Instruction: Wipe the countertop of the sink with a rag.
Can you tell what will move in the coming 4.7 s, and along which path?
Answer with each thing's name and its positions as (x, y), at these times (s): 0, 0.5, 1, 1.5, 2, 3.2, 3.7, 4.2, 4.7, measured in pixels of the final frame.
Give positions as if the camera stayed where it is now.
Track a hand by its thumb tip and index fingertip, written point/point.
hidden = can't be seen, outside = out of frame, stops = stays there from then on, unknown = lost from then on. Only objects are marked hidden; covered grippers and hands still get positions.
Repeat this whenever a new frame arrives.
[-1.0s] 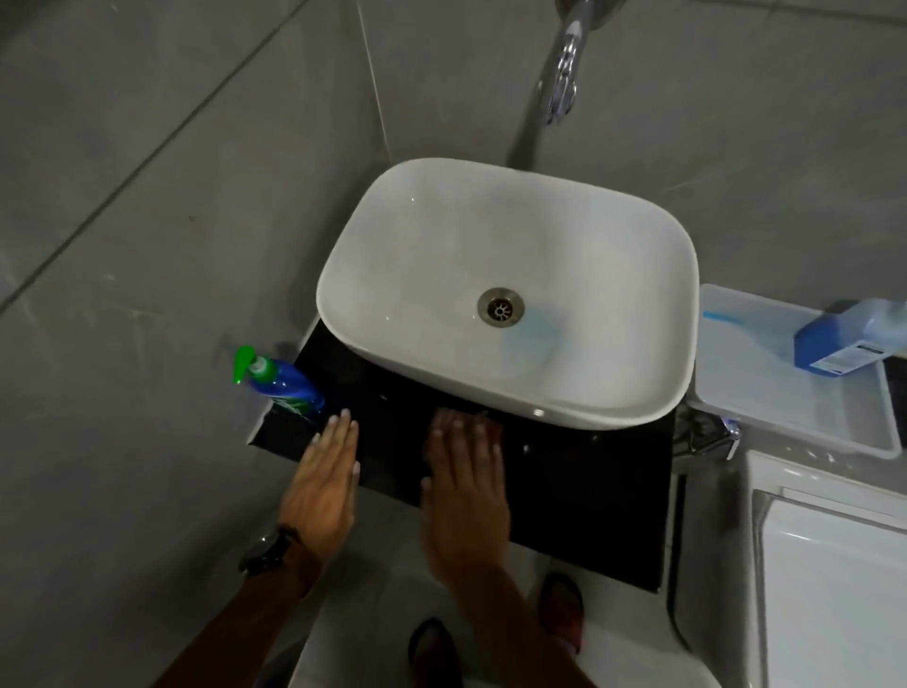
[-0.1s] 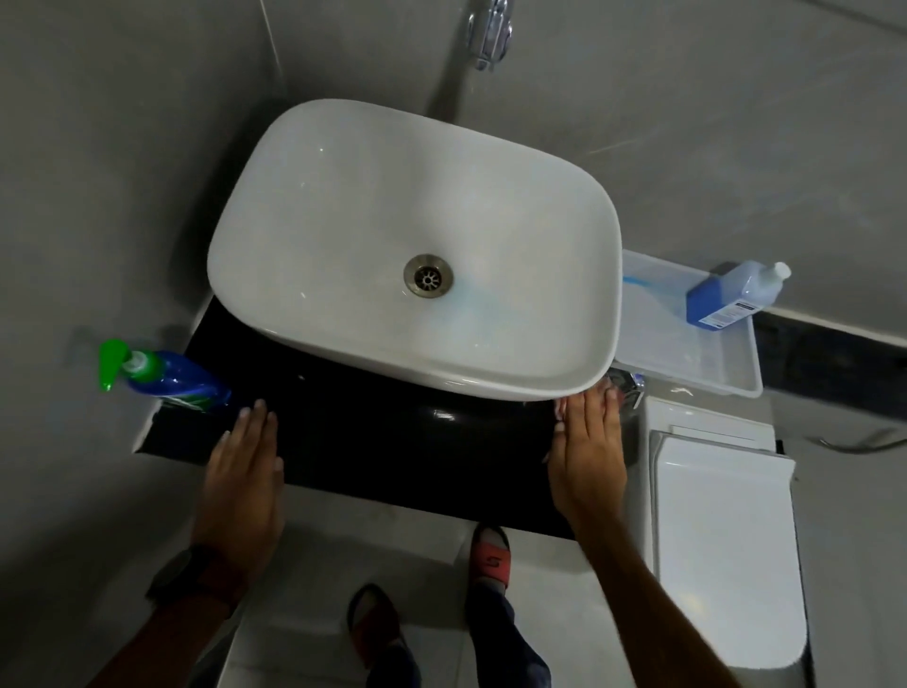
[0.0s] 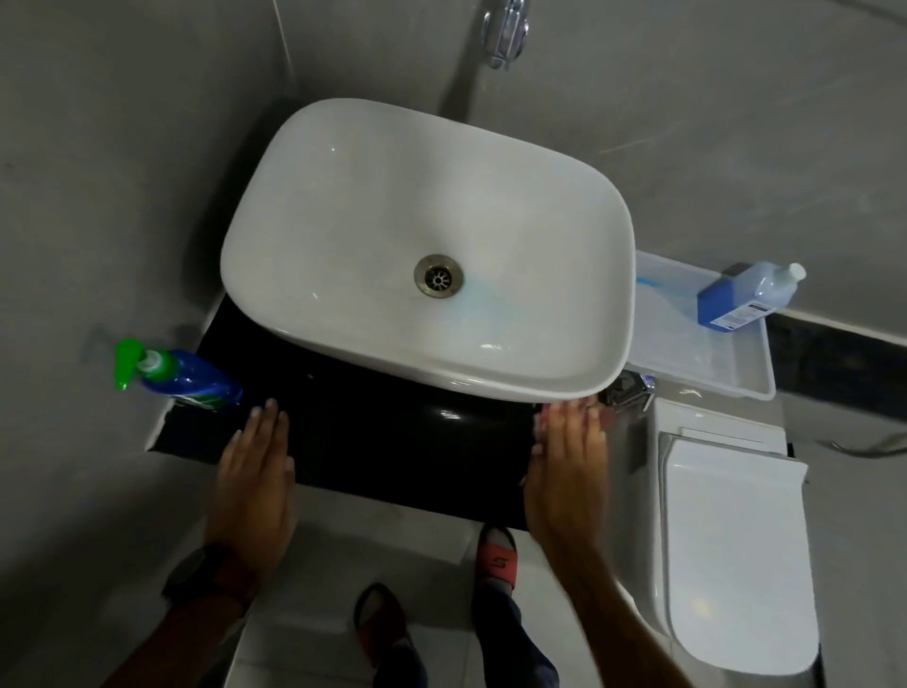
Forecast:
small red rag: (571, 418) (307, 375) (552, 420) (496, 428) (298, 374) (415, 406) (360, 398) (555, 427) (661, 402)
left hand: (286, 462)/(282, 417) (294, 461)/(272, 410) (285, 465)/(276, 420) (287, 461)/(282, 418) (277, 469)/(274, 414) (283, 463)/(276, 418) (281, 468)/(272, 421) (395, 462)/(370, 426) (643, 434)/(626, 386)
right hand: (544, 447)/(560, 406) (286, 412)/(288, 364) (531, 446)/(542, 401) (473, 468)/(482, 420) (290, 413)/(292, 363) (392, 449)/(397, 395) (339, 450)/(343, 396) (525, 486)/(554, 413) (629, 448)/(653, 392)

